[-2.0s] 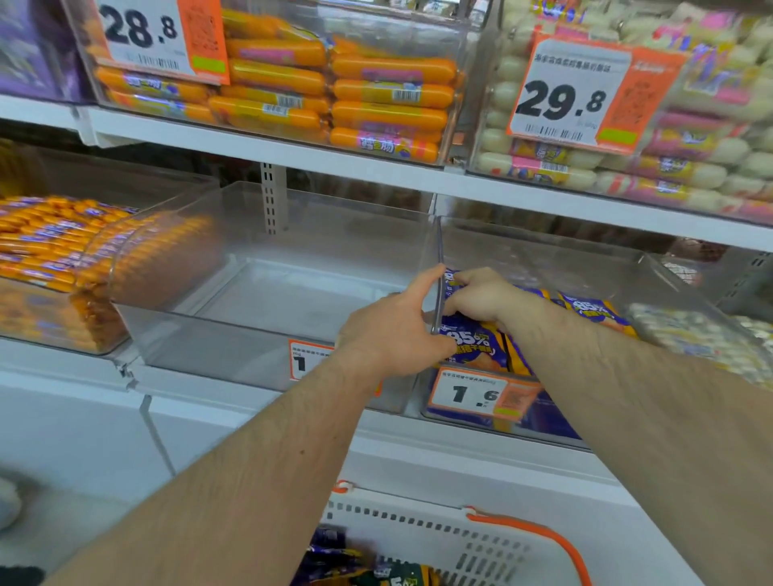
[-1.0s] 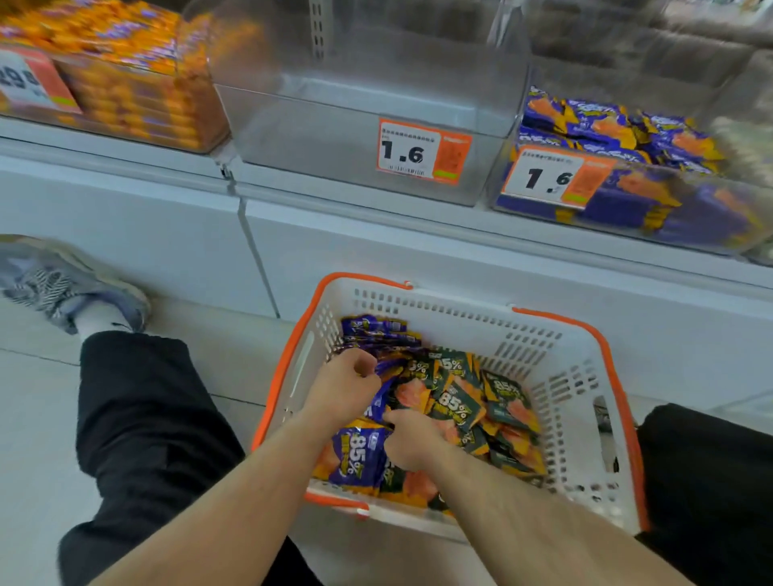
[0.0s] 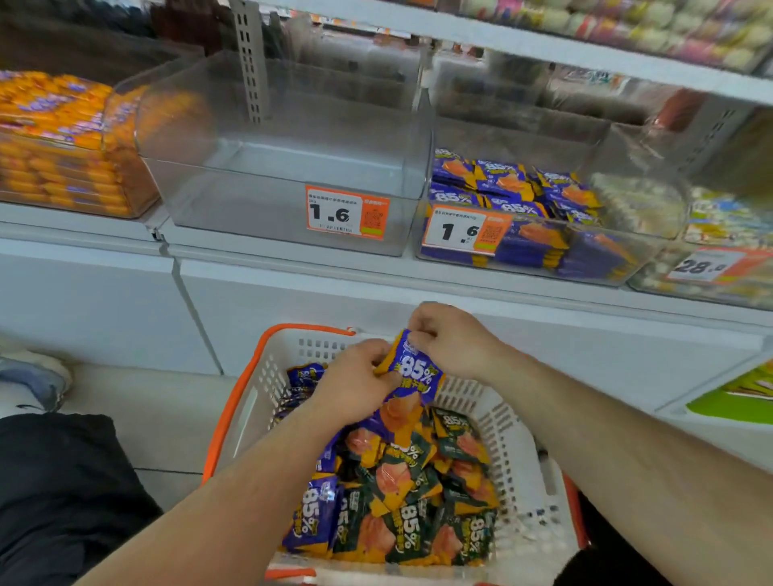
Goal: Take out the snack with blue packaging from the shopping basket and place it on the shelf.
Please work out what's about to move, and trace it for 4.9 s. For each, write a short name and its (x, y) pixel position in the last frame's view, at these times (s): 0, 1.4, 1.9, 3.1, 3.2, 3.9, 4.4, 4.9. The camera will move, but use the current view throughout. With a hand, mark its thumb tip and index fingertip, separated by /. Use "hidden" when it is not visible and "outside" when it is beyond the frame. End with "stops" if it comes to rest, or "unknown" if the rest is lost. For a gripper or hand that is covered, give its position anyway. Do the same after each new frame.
blue 85% snack packet: (406, 381) (495, 160) (490, 169) (503, 173) stops
blue 85% snack packet: (312, 514) (312, 514) (312, 514) (312, 514) (312, 514) (367, 430) (447, 271) (557, 144)
left hand: (392, 375)/(398, 373) (444, 173)/(447, 136) (441, 174)/(446, 152) (343, 439)/(342, 416) (332, 446)/(330, 409) (355, 412)/(329, 381) (432, 275)/(443, 267) (509, 173)/(486, 179)
right hand: (410, 335)/(410, 331) (478, 164)/(499, 166) (470, 169)/(494, 165) (351, 447)/(350, 449) (340, 479)/(344, 475) (382, 399)/(375, 398) (430, 307)/(443, 267) (540, 167)/(557, 147)

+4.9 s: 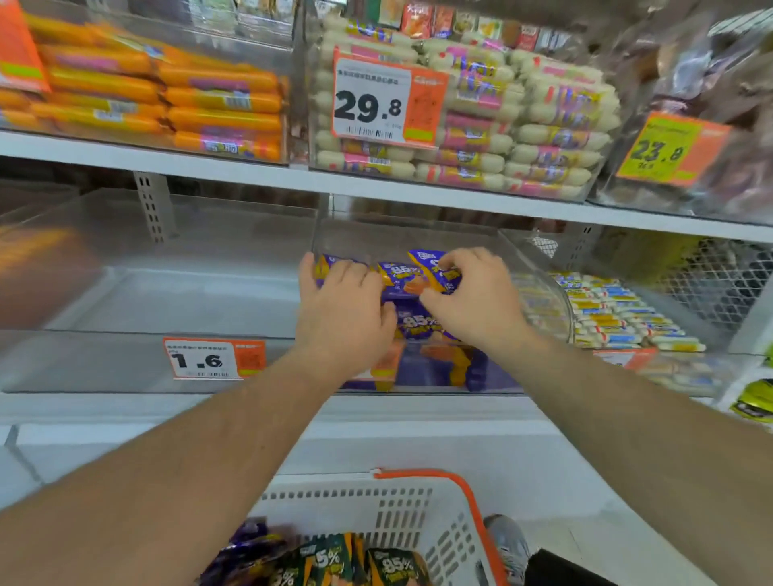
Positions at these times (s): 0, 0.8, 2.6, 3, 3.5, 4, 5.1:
blue 85% snack packet: (435, 268) (452, 280) (473, 288) stops
blue 85% snack packet: hidden hidden outside outside (316, 439) (359, 272) (350, 319)
left hand: (388, 304)/(373, 305) (397, 300)/(378, 281) outside outside/(261, 582) (317, 423)/(315, 415) (288, 372)/(290, 339) (225, 540)/(233, 475)
right hand: (423, 291)/(439, 268) (451, 272)/(458, 278) outside (298, 571)/(304, 568) (278, 522)/(323, 438) (337, 281)/(371, 268) (308, 408)/(303, 406)

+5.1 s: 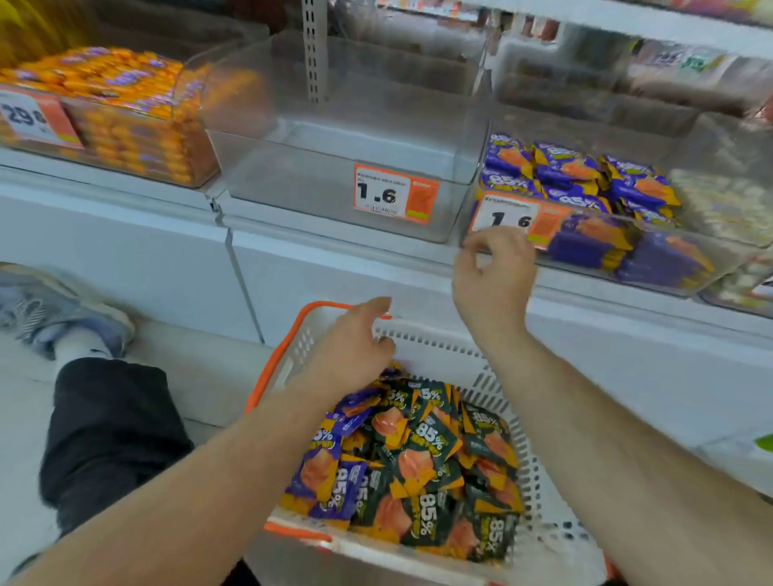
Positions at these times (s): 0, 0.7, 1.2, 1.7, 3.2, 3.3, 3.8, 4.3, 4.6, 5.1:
blue 85% snack packet: (342, 489) (330, 491) (416, 430) (513, 280) (570, 189) (583, 205) stops
blue 85% snack packet: hidden hidden hidden hidden hidden hidden (324, 466) (308, 480) (336, 467) (425, 375)
left hand: (385, 337)/(390, 296) (349, 416)/(359, 403) (387, 375)/(384, 355) (483, 278)/(504, 265) (472, 238)/(488, 184) (481, 233)/(499, 171) (379, 361)/(382, 349) (340, 406)/(343, 396) (328, 422)/(316, 412) (413, 365)/(428, 360)
right hand: (471, 249)/(464, 247) (347, 479)/(347, 479) (433, 399)/(423, 396) (506, 278)/(527, 259) (569, 201)/(584, 208) (586, 185)/(588, 188) (387, 393)/(392, 407) (314, 477)/(307, 478) (361, 459)/(364, 447) (467, 387)/(456, 375)

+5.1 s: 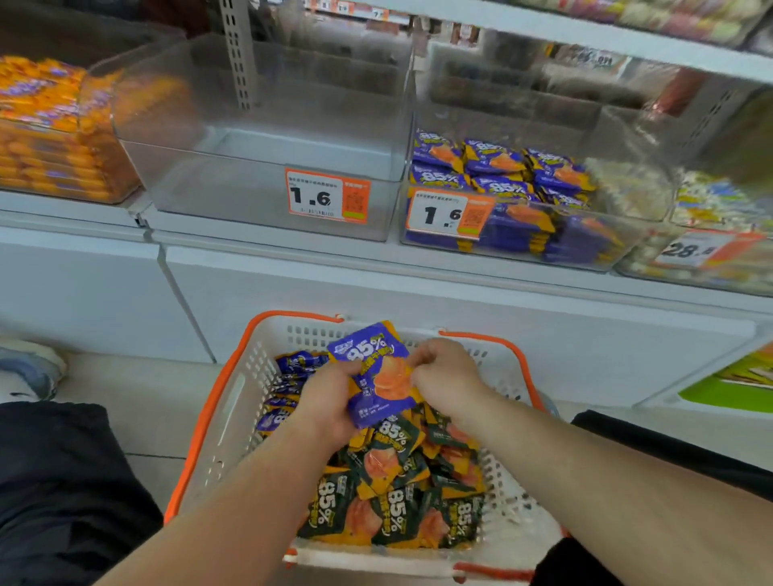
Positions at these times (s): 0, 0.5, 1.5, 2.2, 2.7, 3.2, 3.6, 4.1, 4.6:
blue 85% snack packet: (376, 372) (500, 185) (556, 193) (576, 202) stops
blue 85% snack packet: hidden hidden hidden (314, 414) (322, 404) (371, 340) (368, 323) (429, 272) (502, 101)
left hand: (364, 364)/(379, 357) (468, 181)/(484, 196) (477, 231)/(474, 165) (301, 371)/(311, 354) (304, 398)/(302, 383) (323, 344)/(333, 356) (351, 327)/(327, 289) (427, 256)/(439, 219) (420, 132)/(408, 133)
right hand: (418, 379)/(406, 368) (474, 213)/(506, 191) (551, 214)/(567, 217) (366, 389)/(373, 379) (352, 416)/(354, 388) (395, 371)/(387, 345) (422, 369)/(417, 354) (421, 337)/(439, 258) (476, 150)/(505, 126)

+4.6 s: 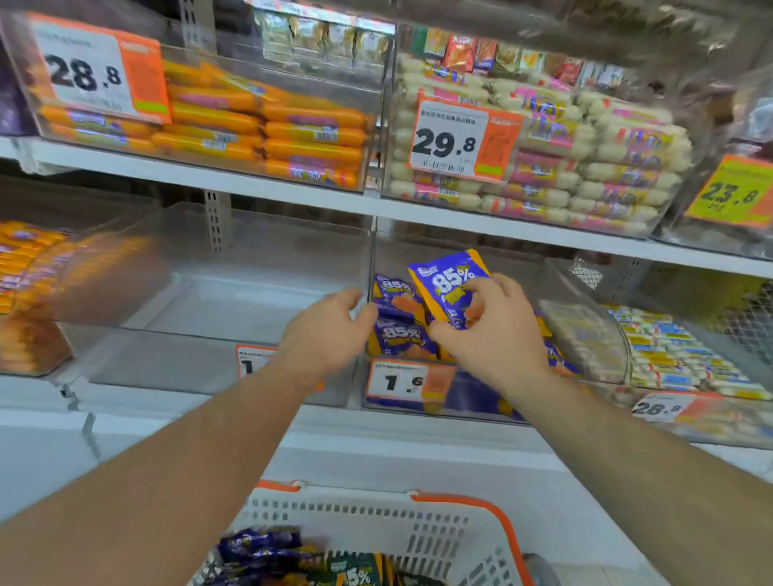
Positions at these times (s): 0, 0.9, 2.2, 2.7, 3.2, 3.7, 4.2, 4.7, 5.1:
blue 85% snack packet: (452, 286) (391, 288) (399, 298) stops
blue 85% snack packet: hidden hidden outside outside outside (332, 480) (468, 314) (445, 289) (442, 295)
left hand: (378, 302)/(368, 297) (375, 309)/(369, 310) outside/(251, 570) outside outside (345, 523)/(348, 473) (401, 303)/(391, 295) (381, 303)/(381, 275) (381, 303)/(381, 276)
right hand: (433, 324)/(459, 296) (385, 319)/(391, 310) outside outside/(299, 564) outside (321, 568)/(339, 492) (455, 358)/(472, 324) (439, 292)/(458, 298) (432, 297)/(453, 310)

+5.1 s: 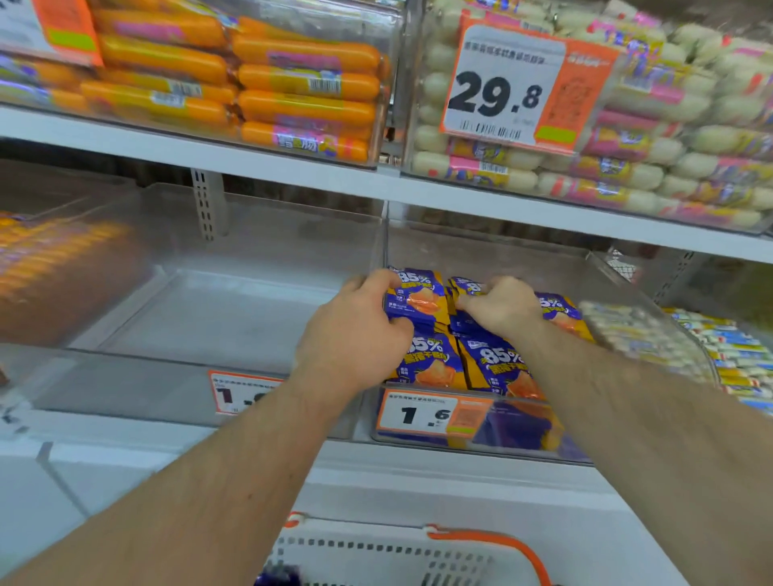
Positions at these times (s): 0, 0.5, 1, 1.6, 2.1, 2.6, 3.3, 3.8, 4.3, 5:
blue 85% snack packet: (467, 296) (462, 297) (481, 304) stops
blue 85% snack packet: hidden hidden hidden outside outside outside (430, 573) (600, 333) (537, 303) hidden
left hand: (396, 313)/(397, 277) (395, 308)/(394, 275) (406, 302)/(398, 267) outside outside outside (415, 565)/(426, 500) (502, 308)/(504, 328) (465, 324)/(466, 342) (497, 333)/(515, 324)
right hand: (455, 298)/(480, 314) (463, 306)/(472, 293) (477, 278)/(476, 274) outside outside outside outside/(425, 520) (542, 368)/(567, 325) (526, 312)/(542, 309) (552, 283)/(546, 301)

